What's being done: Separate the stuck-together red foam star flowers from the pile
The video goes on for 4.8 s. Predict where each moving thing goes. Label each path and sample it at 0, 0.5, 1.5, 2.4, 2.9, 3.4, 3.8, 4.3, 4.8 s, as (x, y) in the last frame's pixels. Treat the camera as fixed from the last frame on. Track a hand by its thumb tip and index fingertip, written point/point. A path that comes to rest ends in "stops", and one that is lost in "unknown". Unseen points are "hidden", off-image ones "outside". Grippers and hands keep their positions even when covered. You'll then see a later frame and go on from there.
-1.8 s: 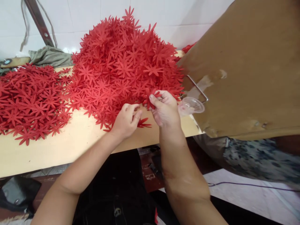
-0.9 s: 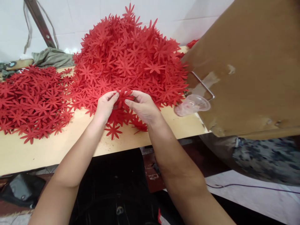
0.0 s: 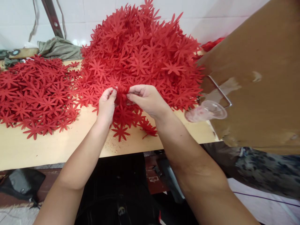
stack of red foam star flowers: (122, 92) (119, 93) (127, 87) (122, 86) (116, 88) (123, 83) (123, 91) stops
left hand: (116, 89)/(117, 91) (109, 90)/(109, 93) (124, 88)/(124, 87) (119, 86)/(117, 84) (119, 88)/(114, 83) (122, 88)/(120, 85) (120, 91)/(119, 92) (123, 87)/(118, 93) (120, 90)/(117, 89)
right hand: (122, 97)/(123, 96) (127, 95)/(130, 89) (126, 81)/(130, 91) (120, 79)/(120, 79) (122, 70)/(123, 71) (121, 85)/(126, 83) (135, 74)/(141, 73) (119, 91)/(127, 90) (132, 76)/(137, 74)

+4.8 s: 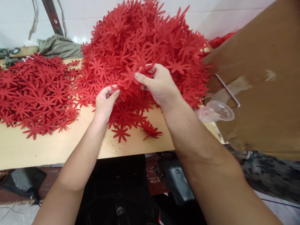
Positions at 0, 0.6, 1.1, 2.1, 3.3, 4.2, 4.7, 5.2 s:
stack of red foam star flowers: (125, 89) (121, 87) (111, 87) (120, 88) (124, 87) (123, 86) (119, 84) (121, 86)
left hand: (120, 89)/(117, 88) (115, 89)/(113, 90) (104, 87)/(101, 85) (120, 87)/(117, 84) (125, 89)/(121, 91) (126, 87)/(120, 88) (119, 83)/(114, 90) (120, 87)/(113, 88)
right hand: (133, 75)/(138, 72) (128, 85)/(130, 84) (130, 84)/(127, 79) (120, 94)/(124, 91) (122, 84)/(131, 88) (122, 85)/(121, 87) (140, 68)/(145, 72) (127, 81)/(134, 71)

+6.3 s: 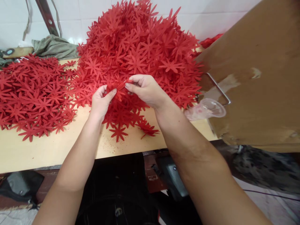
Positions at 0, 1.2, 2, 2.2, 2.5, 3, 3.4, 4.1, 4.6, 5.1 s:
stack of red foam star flowers: (118, 88) (114, 86) (120, 86) (117, 88) (117, 87) (114, 87) (111, 86) hidden hidden hidden
stack of red foam star flowers: (147, 128) (147, 128) (147, 128) (147, 128) (147, 128) (147, 128) (147, 128) (147, 128) (157, 113) (140, 110)
left hand: (121, 89)/(115, 88) (115, 88)/(107, 81) (122, 90)/(115, 82) (119, 88)/(112, 83) (116, 86)/(111, 81) (114, 83)/(113, 81) (110, 82)/(109, 81) (106, 85)/(102, 75) (130, 95)/(130, 91) (143, 105)/(138, 103)
right hand: (119, 87)/(123, 89) (127, 77)/(128, 72) (113, 90)/(118, 87) (121, 80)/(124, 79) (121, 82)/(125, 81) (114, 90)/(119, 88) (128, 78)/(130, 71) (144, 137)/(147, 123) (152, 111)/(150, 115) (142, 107)/(139, 109)

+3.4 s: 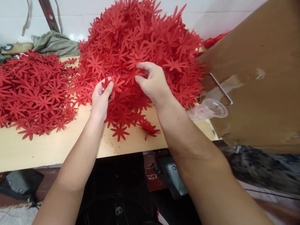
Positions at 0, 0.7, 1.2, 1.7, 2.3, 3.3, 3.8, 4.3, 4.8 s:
stack of red foam star flowers: (149, 128) (149, 128) (161, 113) (144, 109) (134, 90) (133, 90) (131, 89) (130, 89) (127, 88)
left hand: (113, 80)/(112, 79) (109, 83)/(105, 73) (133, 93)/(133, 90) (146, 104)/(141, 103) (131, 94)/(127, 93) (128, 91)/(123, 86) (126, 89)/(121, 88) (127, 86)/(124, 91) (126, 86)/(124, 94)
right hand: (131, 76)/(133, 69) (147, 137)/(149, 123) (155, 111)/(153, 115) (146, 107)/(142, 109) (153, 106)/(150, 103) (148, 92)/(150, 91) (149, 84)/(148, 81) (142, 84)/(135, 81) (125, 95)/(128, 94)

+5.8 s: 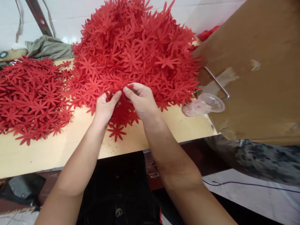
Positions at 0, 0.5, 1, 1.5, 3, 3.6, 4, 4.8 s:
stack of red foam star flowers: (121, 89) (126, 90) (119, 90) (122, 87) (112, 88) (110, 84) (108, 87) (113, 89)
left hand: (123, 89)/(119, 96) (125, 90)/(120, 96) (117, 87)/(115, 93) (115, 87)/(115, 84) (111, 84)/(113, 94) (106, 86)/(108, 89) (108, 85)/(106, 96) (111, 91)/(109, 92)
right hand: (122, 88)/(123, 92) (130, 82)/(129, 87) (136, 83)/(137, 89) (131, 81)/(133, 93) (111, 89)/(111, 88) (130, 73)/(127, 74) (112, 84)/(111, 83) (114, 92)/(118, 90)

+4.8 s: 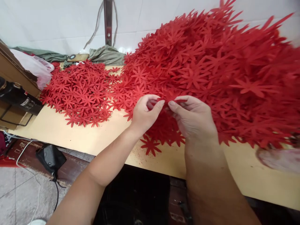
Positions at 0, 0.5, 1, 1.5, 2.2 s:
stack of red foam star flowers: (166, 99) (171, 96) (179, 102) (180, 99) hidden
left hand: (163, 100)/(159, 100) (171, 102)/(168, 88) (152, 96)/(153, 92) (179, 107)/(175, 107) (107, 96)/(106, 90)
right hand: (166, 102)/(172, 101) (171, 96)/(171, 103) (182, 104)/(179, 107) (186, 102)/(180, 113) (182, 102)/(176, 101)

